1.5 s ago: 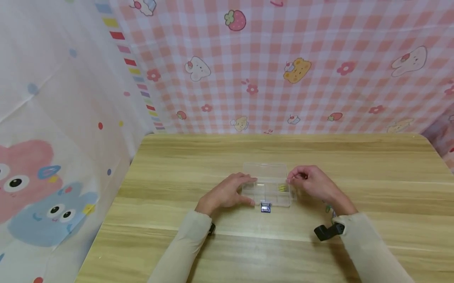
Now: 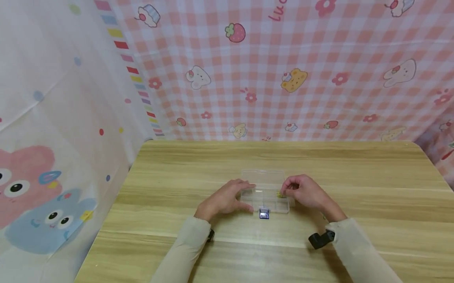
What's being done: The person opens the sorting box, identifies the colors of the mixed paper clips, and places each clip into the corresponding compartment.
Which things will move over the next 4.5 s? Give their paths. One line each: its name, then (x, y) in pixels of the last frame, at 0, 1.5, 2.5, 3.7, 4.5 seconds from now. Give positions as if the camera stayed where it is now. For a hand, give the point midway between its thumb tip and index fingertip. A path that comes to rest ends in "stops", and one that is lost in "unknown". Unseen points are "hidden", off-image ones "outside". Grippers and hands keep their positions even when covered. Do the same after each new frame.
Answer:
blue paper clip: hidden (315, 194) (315, 194) (297, 192) (286, 196)
right hand: (280, 190) (313, 190) (313, 193) (294, 189) (285, 194)

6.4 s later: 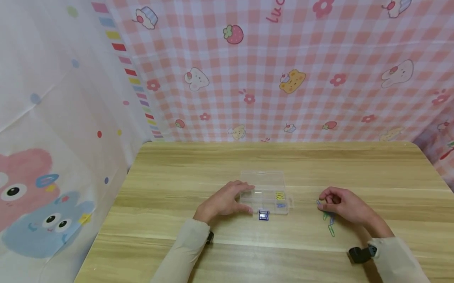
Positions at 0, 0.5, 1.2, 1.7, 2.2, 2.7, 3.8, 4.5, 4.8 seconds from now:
blue paper clip: (320, 204) (319, 203) (317, 203) (315, 202) (305, 198) (290, 196) (282, 203) hidden hidden
right hand: (314, 200) (314, 201) (314, 202) (313, 199) (302, 195) (290, 194) (282, 198) (309, 200) (320, 204)

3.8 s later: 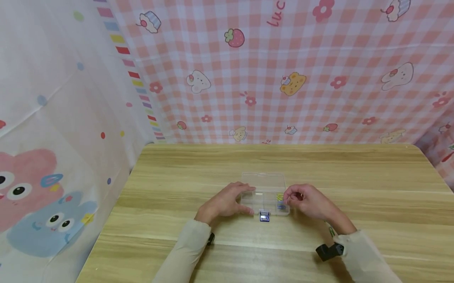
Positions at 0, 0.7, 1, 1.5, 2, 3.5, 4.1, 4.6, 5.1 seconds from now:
blue paper clip: hidden hidden hidden (331, 215) (332, 211) (332, 204) (311, 196) (291, 200) (284, 204)
right hand: (283, 199) (310, 201) (320, 206) (324, 210) (325, 206) (327, 200) (309, 194) (291, 196) (284, 200)

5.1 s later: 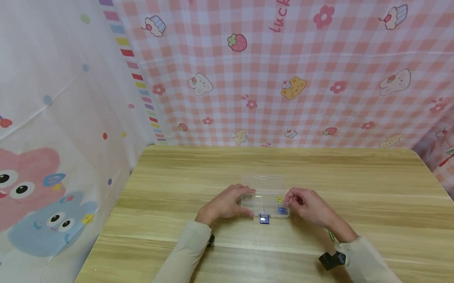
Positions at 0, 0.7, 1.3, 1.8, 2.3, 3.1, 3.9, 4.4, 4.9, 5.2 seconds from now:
blue paper clip: (332, 225) (332, 225) (332, 225) (332, 225) (332, 225) (333, 226) (325, 219) (305, 207) (293, 203) (289, 203)
right hand: (284, 202) (283, 202) (310, 206) (324, 215) (325, 220) (326, 221) (320, 215) (303, 203) (293, 199) (288, 199)

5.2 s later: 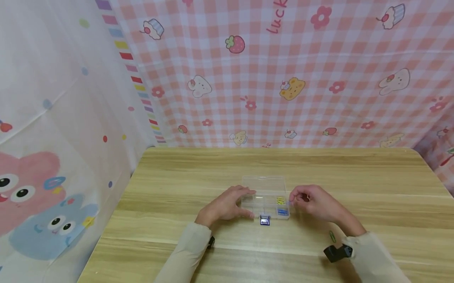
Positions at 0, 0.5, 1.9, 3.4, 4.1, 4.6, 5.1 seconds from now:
green paper clip: (333, 237) (333, 237) (333, 237) (333, 235) (320, 216) (302, 202) (287, 198)
right hand: (289, 200) (284, 202) (320, 218) (327, 228) (314, 211) (298, 199) (286, 195)

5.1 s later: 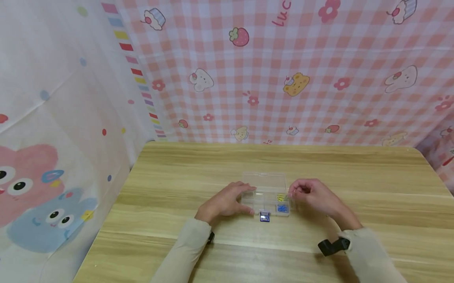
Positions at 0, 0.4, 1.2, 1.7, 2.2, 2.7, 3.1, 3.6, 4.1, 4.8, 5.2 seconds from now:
green paper clip: (288, 196) (278, 193) (269, 198) stops
green paper clip: (330, 212) (330, 212) (330, 212) (330, 212) (330, 212) (330, 212) (331, 212) (331, 213) (329, 209) (305, 194) (292, 190)
right hand: (287, 193) (277, 190) (287, 192) (308, 199) (322, 203) (323, 209) (323, 210) (324, 210) (323, 204) (301, 190) (288, 187)

